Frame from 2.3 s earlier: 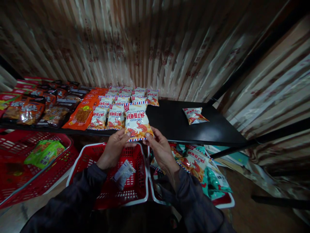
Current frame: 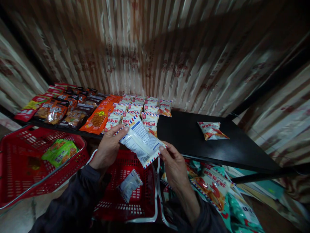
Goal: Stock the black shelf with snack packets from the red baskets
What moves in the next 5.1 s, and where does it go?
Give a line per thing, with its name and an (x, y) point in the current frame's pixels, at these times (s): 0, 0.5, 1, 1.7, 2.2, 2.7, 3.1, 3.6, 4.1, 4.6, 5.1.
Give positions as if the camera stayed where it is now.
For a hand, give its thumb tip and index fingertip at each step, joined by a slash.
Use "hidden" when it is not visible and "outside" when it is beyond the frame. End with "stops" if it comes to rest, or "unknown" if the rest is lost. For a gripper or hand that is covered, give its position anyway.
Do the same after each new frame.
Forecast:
white shrimp snack packet with striped edges: (142, 141) (139, 142) (145, 146) (140, 146) (150, 138) (143, 144) (139, 148) (150, 150) (150, 150) (152, 150) (167, 146)
left hand: (131, 128)/(129, 126) (127, 128)/(123, 129) (133, 133)/(132, 134) (130, 133)/(130, 130) (132, 132)/(133, 126) (131, 131)/(129, 127) (134, 133)/(130, 128) (147, 146)/(146, 142) (149, 148)/(146, 143) (147, 145)/(146, 141) (162, 140)/(154, 136)
right hand: (160, 147)/(160, 144) (160, 150)/(158, 145) (164, 145)/(164, 139) (146, 164)/(145, 147) (158, 153)/(158, 138) (155, 148)/(146, 147) (152, 153)/(151, 142) (156, 149)/(154, 143) (157, 148)/(154, 144) (159, 149)/(154, 144) (171, 156)/(167, 146)

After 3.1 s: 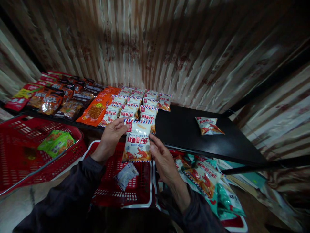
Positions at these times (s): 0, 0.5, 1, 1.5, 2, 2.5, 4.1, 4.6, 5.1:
white shrimp snack packet with striped edges: (138, 140) (148, 142) (147, 143) (147, 143) (158, 138) (183, 112) (164, 108) stops
left hand: (133, 125)/(129, 120) (146, 138)/(144, 135) (147, 140)/(145, 136) (146, 138)/(144, 134) (162, 132)/(153, 129) (177, 119)/(170, 109) (170, 113)/(172, 114) (168, 116)/(171, 113) (173, 118)/(174, 116)
right hand: (150, 145)/(150, 135) (155, 141)/(153, 136) (155, 141)/(152, 137) (157, 141)/(153, 136) (170, 148)/(165, 139) (189, 118)/(187, 115) (170, 111)/(170, 109) (169, 112)/(170, 109) (185, 112)/(188, 106)

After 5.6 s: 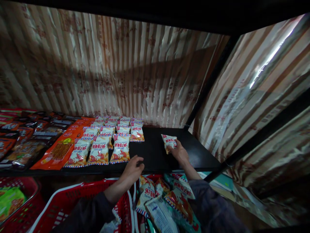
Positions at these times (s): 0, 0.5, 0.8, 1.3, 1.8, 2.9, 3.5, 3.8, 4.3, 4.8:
white shrimp snack packet with striped edges: (170, 143) (115, 172) (106, 172) (110, 174) (110, 176) (102, 181) (108, 173) (108, 172) (109, 173) (114, 174)
left hand: (143, 165)/(144, 161) (110, 174)/(113, 164) (101, 169)/(103, 165) (101, 170)/(102, 166) (100, 172)/(104, 170) (91, 165)/(96, 166) (103, 178)/(106, 168) (103, 176)/(105, 167) (103, 176)/(107, 168) (106, 177)/(103, 167)
right hand: (169, 145)/(175, 141) (115, 186)/(124, 161) (118, 186)/(123, 169) (119, 184)/(124, 176) (121, 184)/(126, 183) (111, 198)/(113, 190) (116, 191)/(118, 185) (116, 189)/(118, 183) (117, 189)/(120, 182) (121, 195)/(120, 193)

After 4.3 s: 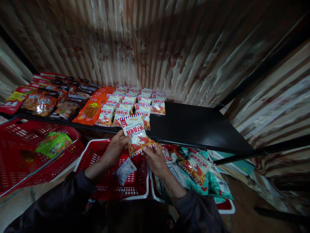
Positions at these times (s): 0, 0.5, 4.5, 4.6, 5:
right hand: (143, 147)/(145, 144) (147, 153)/(146, 151) (151, 145)/(150, 145) stops

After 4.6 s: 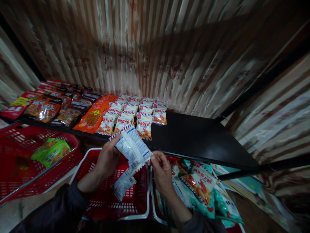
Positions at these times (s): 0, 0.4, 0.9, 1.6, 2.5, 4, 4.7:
white shrimp snack packet with striped edges: (133, 148) (133, 148) (132, 150) (137, 154) (140, 153) (138, 153) (146, 152)
left hand: (123, 137)/(126, 139) (132, 144)/(131, 142) (133, 146)/(132, 146) (132, 148)/(135, 140) (135, 147)/(137, 141) (137, 149)/(136, 144) (143, 160)/(141, 151)
right hand: (152, 156)/(151, 156) (152, 156)/(151, 154) (141, 173)/(142, 158) (133, 186)/(144, 154) (152, 159)/(147, 149) (145, 163)/(143, 153) (153, 155)/(149, 153)

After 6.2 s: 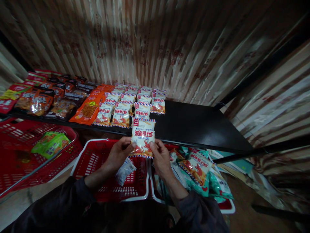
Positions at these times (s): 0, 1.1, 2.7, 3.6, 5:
white shrimp snack packet with striped edges: (142, 138) (135, 143) (166, 111) (160, 109) (159, 113)
left hand: (138, 144)/(136, 142) (130, 136)/(132, 130) (165, 124)/(161, 114) (163, 122)/(159, 114) (119, 163)/(122, 162)
right hand: (151, 143)/(150, 141) (144, 149)/(143, 144) (172, 116)/(170, 115) (165, 115)/(165, 113) unknown

